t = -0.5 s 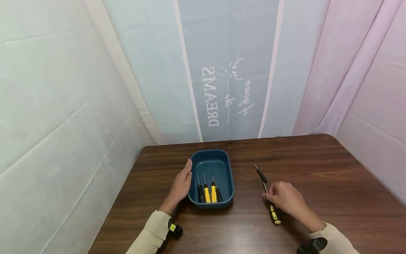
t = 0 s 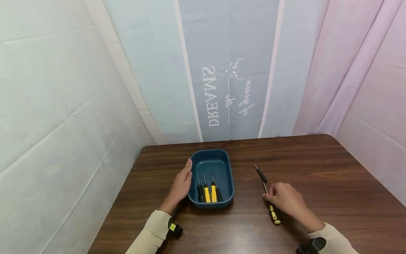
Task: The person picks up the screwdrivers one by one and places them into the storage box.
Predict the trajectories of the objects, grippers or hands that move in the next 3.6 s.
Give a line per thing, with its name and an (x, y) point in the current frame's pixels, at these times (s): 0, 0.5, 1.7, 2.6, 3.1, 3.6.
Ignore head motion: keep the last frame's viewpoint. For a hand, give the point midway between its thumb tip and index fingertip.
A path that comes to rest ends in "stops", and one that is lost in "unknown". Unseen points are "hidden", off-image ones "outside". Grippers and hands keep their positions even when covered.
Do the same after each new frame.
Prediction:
right hand: (273, 200) (275, 202) (276, 208) (274, 209) (272, 205) (271, 199)

